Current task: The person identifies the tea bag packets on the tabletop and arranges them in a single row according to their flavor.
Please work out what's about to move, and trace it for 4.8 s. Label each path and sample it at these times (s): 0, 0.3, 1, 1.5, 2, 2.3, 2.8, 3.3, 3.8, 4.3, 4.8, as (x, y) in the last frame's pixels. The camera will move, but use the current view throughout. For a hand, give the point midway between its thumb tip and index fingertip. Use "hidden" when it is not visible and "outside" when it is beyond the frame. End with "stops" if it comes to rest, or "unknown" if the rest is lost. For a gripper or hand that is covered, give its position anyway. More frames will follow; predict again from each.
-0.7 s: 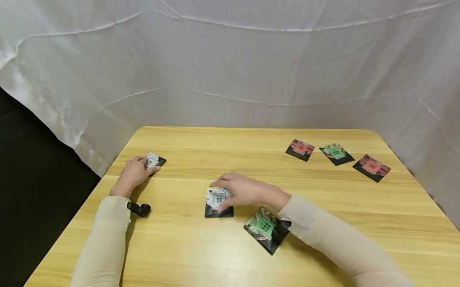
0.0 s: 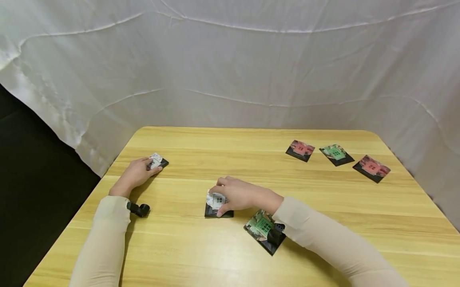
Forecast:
white and black tea packet: (156, 163) (157, 164) (164, 165) (170, 167) (176, 166) (181, 168) (186, 170) (190, 171) (193, 172) stops
white and black tea packet: (219, 203) (221, 201) (222, 199) (223, 196) (226, 190) (227, 186) (228, 182) (228, 180) (228, 179) (226, 176) (223, 174)
left hand: (158, 162) (161, 163) (169, 165) (177, 166) (183, 168) (188, 170) (193, 172) (197, 173) (200, 174) unknown
right hand: (213, 204) (215, 203) (220, 199) (219, 200) (223, 193) (225, 189) (225, 183) (225, 182) (224, 180) (221, 179) (217, 176)

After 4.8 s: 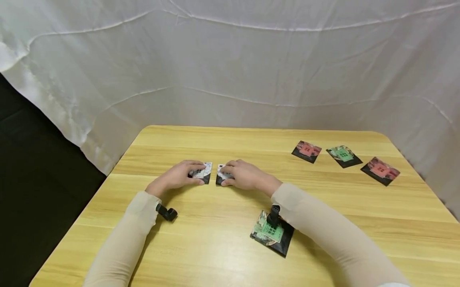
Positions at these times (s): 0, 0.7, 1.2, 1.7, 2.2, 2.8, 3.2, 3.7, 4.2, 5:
right hand: (222, 177) (220, 174) (219, 173) (220, 170) (226, 175) (240, 189) (250, 200) (259, 211) (263, 221) (271, 238)

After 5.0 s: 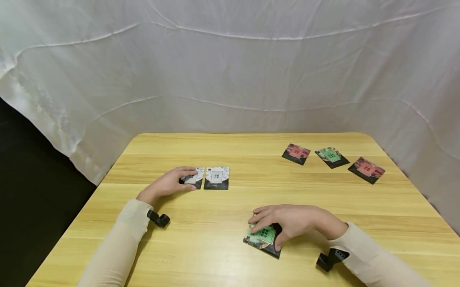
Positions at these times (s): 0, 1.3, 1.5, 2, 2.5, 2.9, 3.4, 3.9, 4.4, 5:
green and black tea packet: (264, 235) (262, 226) (262, 224) (264, 218) (263, 211) (260, 205) (257, 199) (254, 191) (250, 185) (247, 180)
right hand: (263, 240) (259, 228) (258, 225) (261, 222) (259, 214) (256, 208) (252, 200) (248, 192) (244, 186) (241, 181)

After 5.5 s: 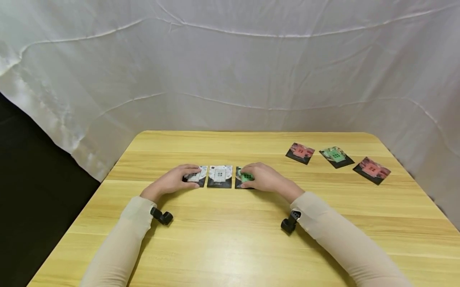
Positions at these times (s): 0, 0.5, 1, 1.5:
right hand: (241, 178) (240, 178) (242, 176) (256, 171)

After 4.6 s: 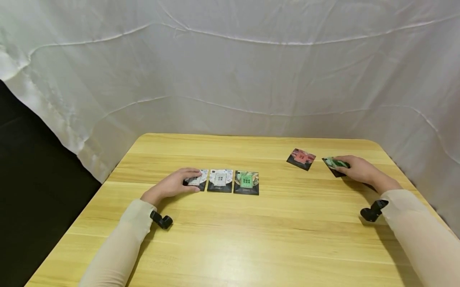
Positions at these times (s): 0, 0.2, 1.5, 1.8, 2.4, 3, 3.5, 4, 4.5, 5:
green and black tea packet: (339, 166) (339, 167) (338, 172) (334, 175) (328, 179) (319, 183) (308, 185) (301, 186) (293, 187) (285, 187)
right hand: (334, 162) (335, 163) (331, 170) (328, 173) (321, 178) (311, 182) (301, 184) (292, 185) (285, 186) (277, 185)

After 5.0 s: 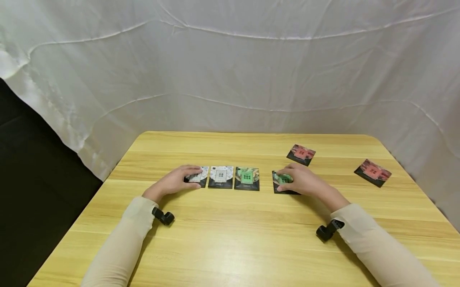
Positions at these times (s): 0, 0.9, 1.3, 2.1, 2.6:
green and black tea packet: (285, 183) (275, 181) stops
right hand: (277, 181) (266, 179) (265, 179) (278, 163) (291, 154)

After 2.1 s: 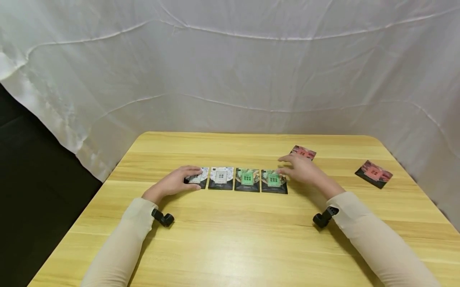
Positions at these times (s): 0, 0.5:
right hand: (279, 164) (291, 155)

